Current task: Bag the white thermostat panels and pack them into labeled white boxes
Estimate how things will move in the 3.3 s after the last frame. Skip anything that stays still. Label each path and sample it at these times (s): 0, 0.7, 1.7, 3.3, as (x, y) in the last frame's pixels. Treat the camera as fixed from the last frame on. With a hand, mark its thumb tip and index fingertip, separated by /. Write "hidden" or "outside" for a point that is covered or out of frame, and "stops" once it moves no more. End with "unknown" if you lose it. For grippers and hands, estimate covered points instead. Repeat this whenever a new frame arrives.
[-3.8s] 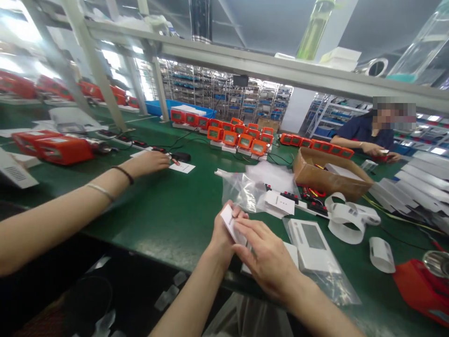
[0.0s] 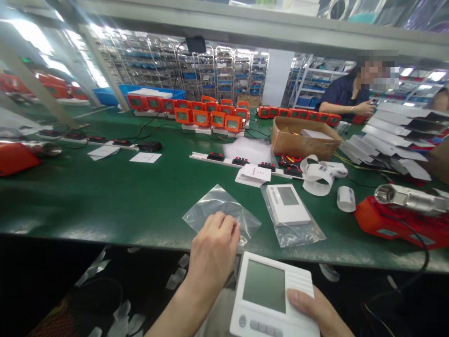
white thermostat panel: (274, 300) (270, 265) (265, 269) (272, 254)
clear plastic bag: (220, 213) (209, 231) (200, 231) (241, 207)
left hand: (240, 229)/(241, 234) (232, 260)/(237, 260) (247, 240)/(240, 225) (262, 259)/(265, 265)
right hand: (288, 289)/(268, 277) (280, 258)/(271, 251) (270, 263)/(265, 254) (282, 257)/(275, 248)

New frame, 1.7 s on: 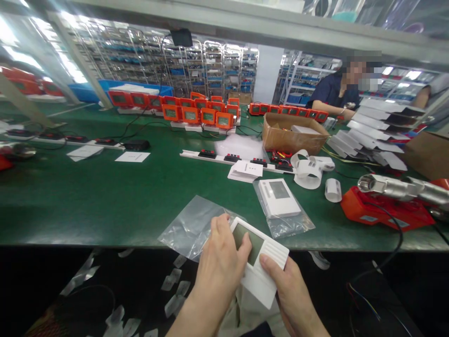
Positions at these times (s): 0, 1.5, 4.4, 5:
white thermostat panel: (258, 260) (265, 245) (318, 197) (310, 195)
clear plastic bag: (193, 227) (233, 202) (323, 205) (318, 203)
left hand: (240, 233)/(233, 220) (254, 250)/(257, 256) (274, 192)/(265, 198) (277, 205)/(278, 212)
right hand: (263, 254)/(258, 247) (274, 247)/(267, 239) (318, 214)/(315, 209) (311, 218)/(310, 204)

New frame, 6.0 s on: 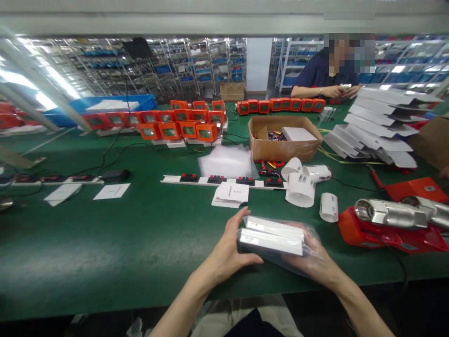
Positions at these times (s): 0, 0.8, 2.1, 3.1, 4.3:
white thermostat panel: (275, 229) (274, 227) (270, 240) hidden hidden
bagged white thermostat panel: (271, 242) (271, 238) (279, 222) stops
strip of barcode labels: (300, 187) (300, 187) (300, 187) (304, 175) (299, 170)
left hand: (258, 255)/(245, 210) (263, 251)/(254, 222) (263, 198)/(252, 193) (299, 161)/(304, 160) (304, 154)/(302, 147)
right hand: (284, 254)/(282, 226) (284, 249)/(289, 218) (319, 185)/(318, 175) (324, 165)/(318, 164) (317, 169)/(312, 169)

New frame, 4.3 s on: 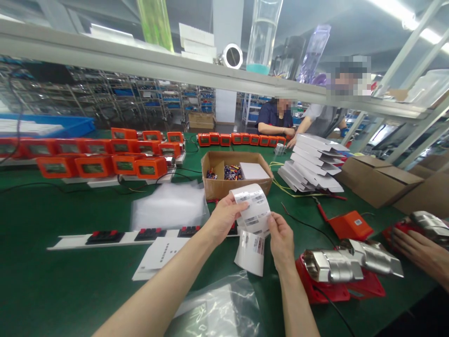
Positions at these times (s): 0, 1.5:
left hand: (252, 204)/(251, 193) (259, 207)/(259, 216)
right hand: (269, 217)/(266, 214) (261, 212)/(261, 215)

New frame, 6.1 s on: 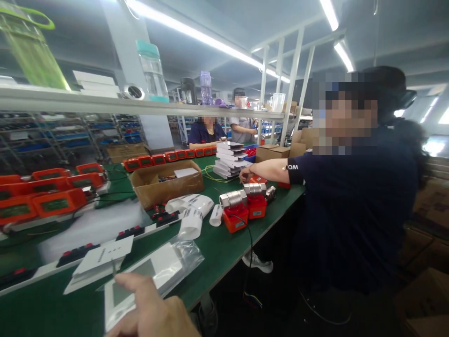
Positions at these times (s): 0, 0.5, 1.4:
small barcode sticker: hidden (146, 286) outside

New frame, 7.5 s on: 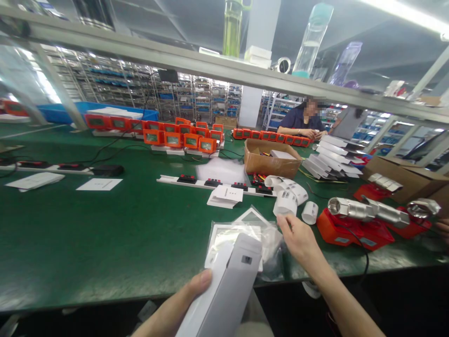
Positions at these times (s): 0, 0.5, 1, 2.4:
bagged white thermostat panel: (258, 232) (261, 227) (318, 204) (282, 264)
right hand: (275, 222)/(277, 234) (270, 224)/(272, 229) (331, 207)/(328, 204) (290, 234)/(282, 231)

